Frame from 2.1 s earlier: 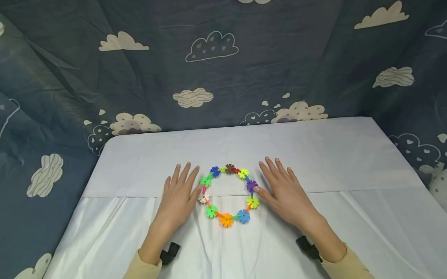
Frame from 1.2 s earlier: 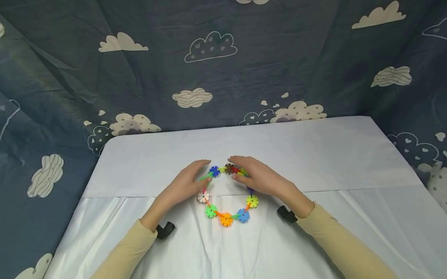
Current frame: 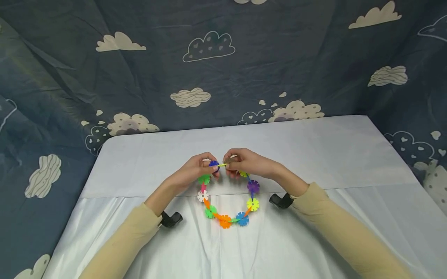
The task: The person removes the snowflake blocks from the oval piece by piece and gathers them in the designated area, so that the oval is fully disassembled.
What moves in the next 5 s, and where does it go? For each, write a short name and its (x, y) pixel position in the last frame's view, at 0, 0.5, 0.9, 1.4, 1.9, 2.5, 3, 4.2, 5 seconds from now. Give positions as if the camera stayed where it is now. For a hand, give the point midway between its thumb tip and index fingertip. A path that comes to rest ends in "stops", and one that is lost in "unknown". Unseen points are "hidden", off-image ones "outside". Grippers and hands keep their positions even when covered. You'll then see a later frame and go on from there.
ring of colorful snowflake blocks: (228, 194) (229, 174) (228, 183) (226, 194) (226, 193) (234, 201) (234, 204) (238, 199) (238, 198)
brown snowflake block: (230, 162) (233, 153) (237, 175) (237, 194) (238, 194) (241, 191) (238, 189) (233, 189) (235, 192)
red snowflake block: hidden (243, 155) (246, 175) hidden hidden hidden (249, 194) (243, 189) (243, 194)
yellow snowflake block: (244, 174) hidden hidden hidden hidden hidden hidden (253, 192) (256, 193)
left hand: (224, 166) (226, 160) (233, 176) (236, 199) (235, 196) (237, 191) (245, 191) stops
right hand: (232, 165) (236, 157) (241, 178) (240, 200) (242, 198) (245, 197) (241, 193) (247, 195) (248, 199)

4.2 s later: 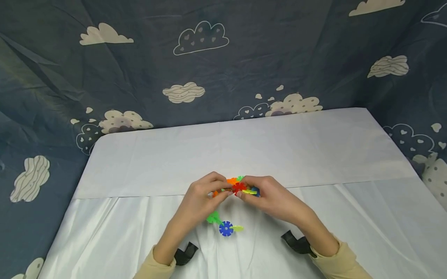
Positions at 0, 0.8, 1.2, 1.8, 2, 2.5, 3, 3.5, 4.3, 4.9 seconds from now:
ring of colorful snowflake blocks: (233, 198) (233, 198) (233, 196) (233, 197) (233, 197) (234, 197) (234, 191) (233, 189) (233, 185) (238, 181)
brown snowflake block: (228, 189) (229, 192) (225, 188) (186, 176) (179, 182) stops
red snowflake block: (239, 188) (239, 193) (243, 188) (243, 187) (243, 187) (243, 186) (237, 192) (234, 192) (229, 191) (205, 178)
yellow snowflake block: (249, 191) (252, 193) (254, 193) (254, 192) (254, 191) (254, 190) (246, 198) (243, 197) (240, 196) (252, 188)
left hand: (239, 192) (238, 193) (232, 189) (193, 173) (186, 177) (190, 169) (239, 196) (239, 194) (238, 196) (217, 182)

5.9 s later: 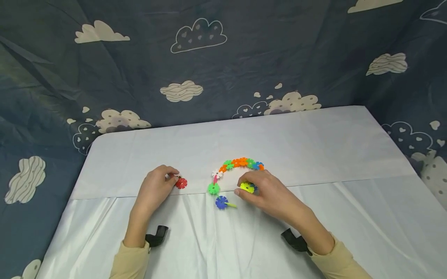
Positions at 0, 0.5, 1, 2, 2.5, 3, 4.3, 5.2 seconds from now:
yellow snowflake block: (247, 188) (241, 189) (235, 196) (225, 191) (224, 191) (222, 191) stops
light blue snowflake block: hidden (248, 190) (243, 190) (233, 191) (232, 192) (231, 192) (227, 192) (228, 189)
left hand: (186, 176) (228, 187) (240, 199) (232, 195) (232, 195) (228, 195) (222, 193) (226, 190)
right hand: (243, 189) (237, 191) (231, 198) (240, 196) (239, 196) (237, 196) (234, 198) (239, 196)

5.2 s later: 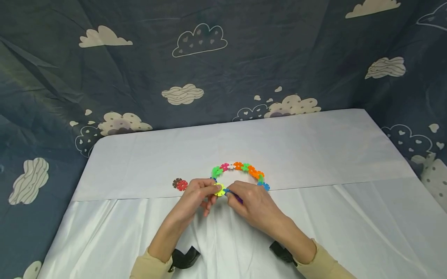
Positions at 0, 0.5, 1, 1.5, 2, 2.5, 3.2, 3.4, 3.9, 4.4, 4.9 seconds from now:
yellow snowflake block: (220, 190) (220, 191) (217, 188) (194, 187) (176, 185) (170, 192) stops
purple snowflake block: (238, 198) (239, 199) (235, 198) (243, 195) (246, 192) (246, 191) (241, 197) (239, 197) (235, 196) (234, 197) (234, 200)
right hand: (239, 198) (238, 198) (238, 197) (245, 197) (247, 193) (240, 191) (233, 197) (232, 198) (233, 199) (233, 200) (232, 202)

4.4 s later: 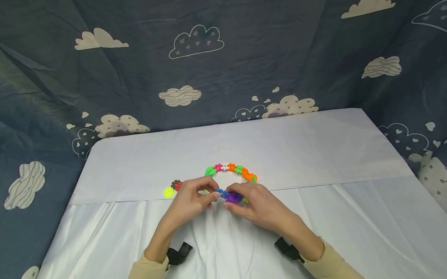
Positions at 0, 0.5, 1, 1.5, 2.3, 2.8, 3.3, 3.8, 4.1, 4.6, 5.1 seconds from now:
ring of colorful snowflake blocks: (231, 177) (231, 178) (231, 178) (232, 179) (239, 173) (239, 173) (236, 175) (234, 176) (231, 176) (234, 174) (236, 172)
light blue snowflake block: (221, 193) (220, 196) (221, 197) (196, 183) (174, 196) stops
purple snowflake block: (233, 198) (232, 201) (232, 201) (236, 198) (238, 188) (234, 192) (230, 196) (222, 198) (219, 199) (189, 182) (176, 196)
dark blue snowflake block: hidden hidden hidden (245, 198) (246, 190) (243, 194) (237, 199) (231, 198) (228, 199) (230, 195) (232, 190)
left hand: (227, 194) (228, 198) (229, 199) (207, 185) (181, 190) (204, 184) (237, 200) (231, 200) (228, 200) (197, 185) (185, 190)
right hand: (231, 200) (230, 203) (230, 204) (235, 202) (238, 191) (234, 194) (229, 201) (234, 203) (234, 202) (236, 197) (238, 192)

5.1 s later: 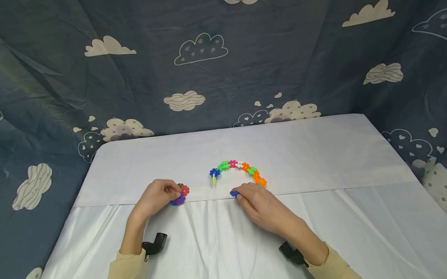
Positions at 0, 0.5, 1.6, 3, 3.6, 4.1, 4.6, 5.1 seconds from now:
ring of colorful snowflake blocks: (239, 175) (238, 175) (234, 179) (236, 179) (239, 178) (241, 178) (243, 174) (259, 168)
dark blue snowflake block: (235, 193) (232, 197) (226, 201) (187, 195) (188, 195) (188, 195) (188, 195) hidden
yellow snowflake block: hidden hidden (237, 205) (239, 202) (236, 201) (229, 202) (226, 201) (202, 185)
left hand: (188, 193) (203, 190) (237, 204) (194, 190) (235, 199) (237, 205) (234, 202) (213, 188)
right hand: (241, 196) (240, 199) (237, 209) (239, 205) (238, 203) (237, 205) (241, 204) (245, 194)

